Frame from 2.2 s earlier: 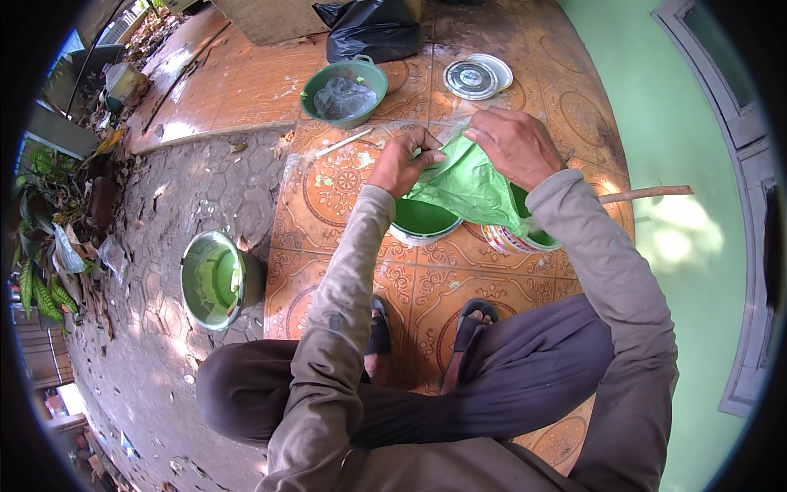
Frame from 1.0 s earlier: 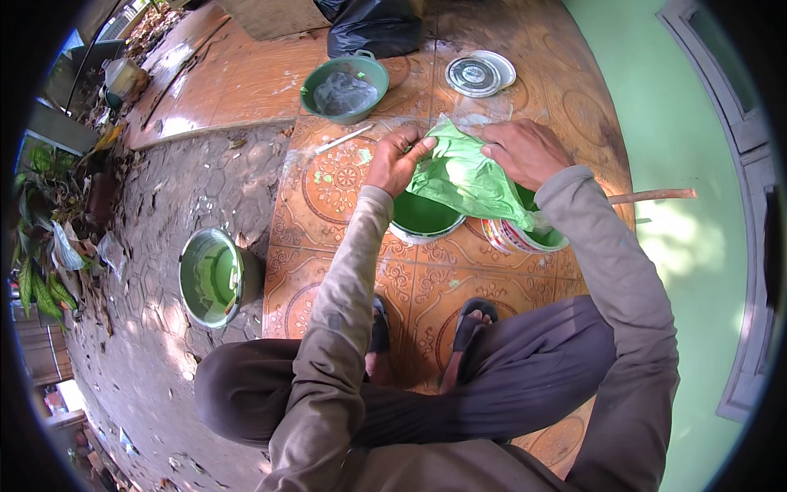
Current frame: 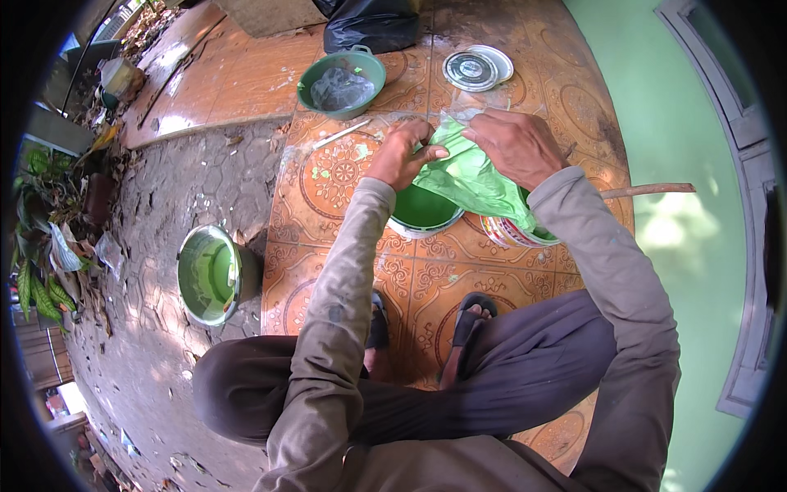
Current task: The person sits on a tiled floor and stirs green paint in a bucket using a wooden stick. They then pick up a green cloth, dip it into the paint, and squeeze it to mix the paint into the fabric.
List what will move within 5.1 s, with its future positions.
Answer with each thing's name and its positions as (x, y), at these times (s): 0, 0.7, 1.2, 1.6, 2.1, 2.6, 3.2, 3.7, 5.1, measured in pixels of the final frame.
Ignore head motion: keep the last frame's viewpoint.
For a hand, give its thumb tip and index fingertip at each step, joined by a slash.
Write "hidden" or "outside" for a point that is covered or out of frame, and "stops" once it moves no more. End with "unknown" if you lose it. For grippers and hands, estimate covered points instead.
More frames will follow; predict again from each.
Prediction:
left hand: (448, 155)/(432, 140) (452, 163)/(443, 143) (474, 153)/(465, 141) (467, 169)/(459, 156) (450, 172)/(448, 157) (445, 174)/(440, 154) (439, 174)/(435, 157) (435, 174)/(431, 148) (436, 170)/(427, 152)
right hand: (471, 135)/(484, 133) (470, 137)/(482, 131) (470, 140)/(487, 141) (472, 154)/(483, 155) (492, 146)/(489, 137) (500, 143)/(493, 134) (505, 142)/(500, 139) (508, 136)/(502, 130) (474, 147)/(473, 135)

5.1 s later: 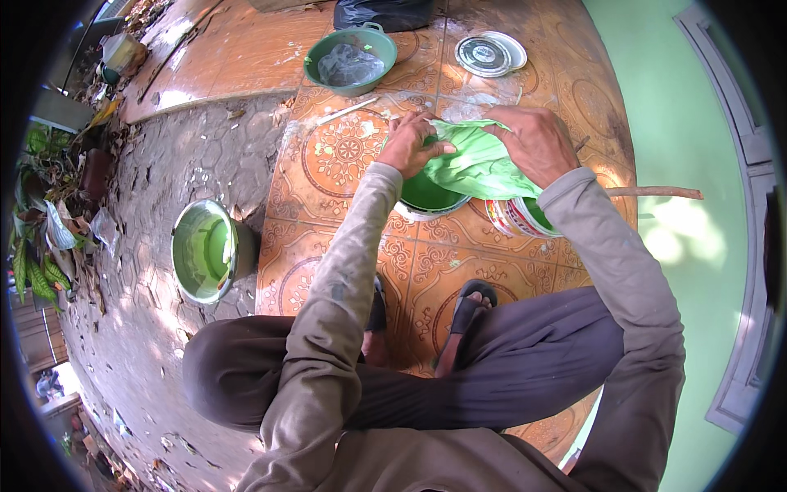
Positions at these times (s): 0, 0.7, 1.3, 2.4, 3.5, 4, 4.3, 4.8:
green paint-coated plastic bag: (477, 161) (484, 164) (486, 164) (490, 156) (501, 149) (500, 165) (493, 163) (499, 158)
left hand: (447, 151)/(439, 133) (465, 152)/(456, 135) (457, 157)/(450, 136) (460, 157)/(452, 134) (479, 177)/(469, 144) (481, 171)/(477, 152) (480, 171)/(472, 142) (469, 165)/(475, 152)
right hand: (491, 130)/(490, 118) (490, 131)/(491, 119) (490, 135)/(493, 122) (494, 129)/(494, 116) (502, 107)/(499, 94) (503, 142)/(501, 127) (508, 136)/(492, 125) (521, 135)/(512, 128)

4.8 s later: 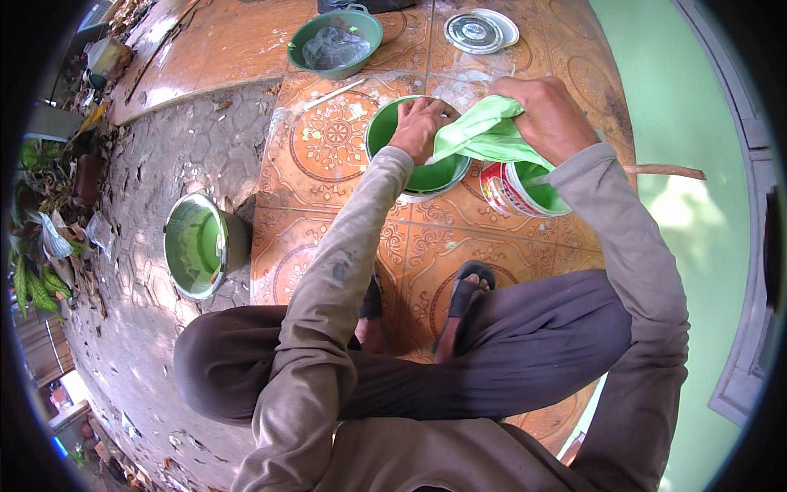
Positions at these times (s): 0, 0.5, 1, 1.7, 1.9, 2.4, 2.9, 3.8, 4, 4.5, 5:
green paint-coated plastic bag: (487, 133) (497, 131) (494, 131) (506, 140) (502, 133) (486, 159) (495, 169) (492, 171) (493, 164) (483, 178) (484, 181)
left hand: (456, 143)/(462, 129) (451, 149)/(455, 127) (473, 158)/(485, 161) (463, 140)/(481, 130) (457, 134)/(472, 124) (463, 136)/(472, 132) (460, 137)/(476, 131) (453, 137)/(464, 132) (451, 133)/(471, 133) (450, 132)/(465, 134) (453, 134)/(459, 129)
right hand: (508, 107)/(499, 100) (510, 105)/(502, 98) (514, 98)/(513, 90) (523, 145)/(526, 133) (526, 152)/(522, 134) (532, 183)/(499, 161) (490, 169)/(503, 165) (500, 174)/(518, 170) (503, 161)/(518, 160) (497, 180)/(508, 182) (491, 188)/(507, 188)

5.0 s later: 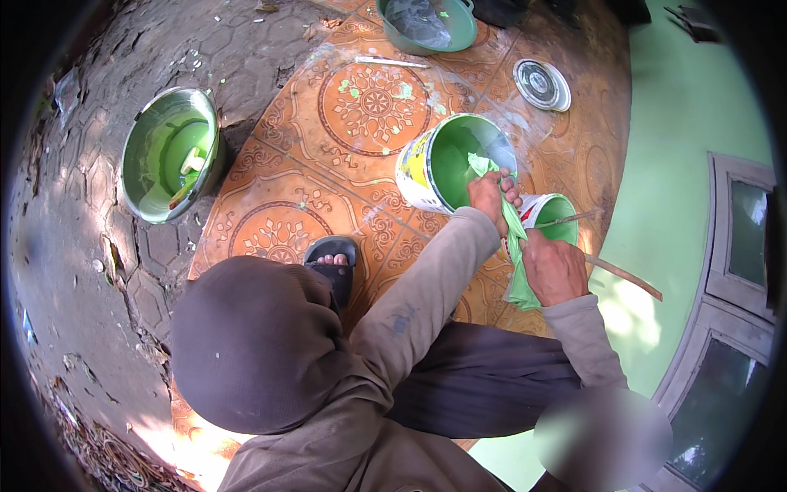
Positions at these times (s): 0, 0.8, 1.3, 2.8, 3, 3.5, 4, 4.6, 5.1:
green paint-coated plastic bag: (513, 231) (526, 241) (535, 231) (550, 238) (550, 240) (549, 237) (550, 238) (533, 226) (519, 236)
left hand: (500, 172)/(507, 172) (487, 169)/(498, 173) (484, 168)/(502, 162) (488, 167)/(493, 169) (487, 170)/(494, 169) (481, 173)/(492, 168) (484, 170)/(491, 170) (516, 177)/(516, 174) (506, 194)/(499, 165)
right hand: (525, 244)/(536, 250) (537, 234)/(533, 241) (551, 226)/(536, 222) (564, 224)/(549, 221) (562, 222)/(548, 220) (563, 221)/(553, 210) (565, 222)/(556, 210) (548, 231)/(534, 227) (536, 230)/(524, 229)

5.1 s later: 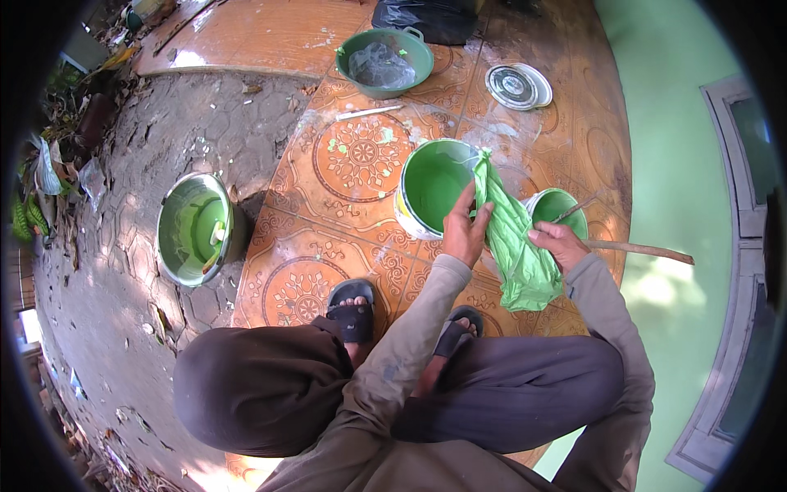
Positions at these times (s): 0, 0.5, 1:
green paint-coated plastic bag: (515, 241) (516, 241) (530, 130)
left hand: (489, 204)/(476, 178) (471, 212)/(479, 179) (485, 135)/(478, 94)
right hand: (531, 230)/(522, 233) (564, 240)/(540, 224) (581, 128)/(547, 113)

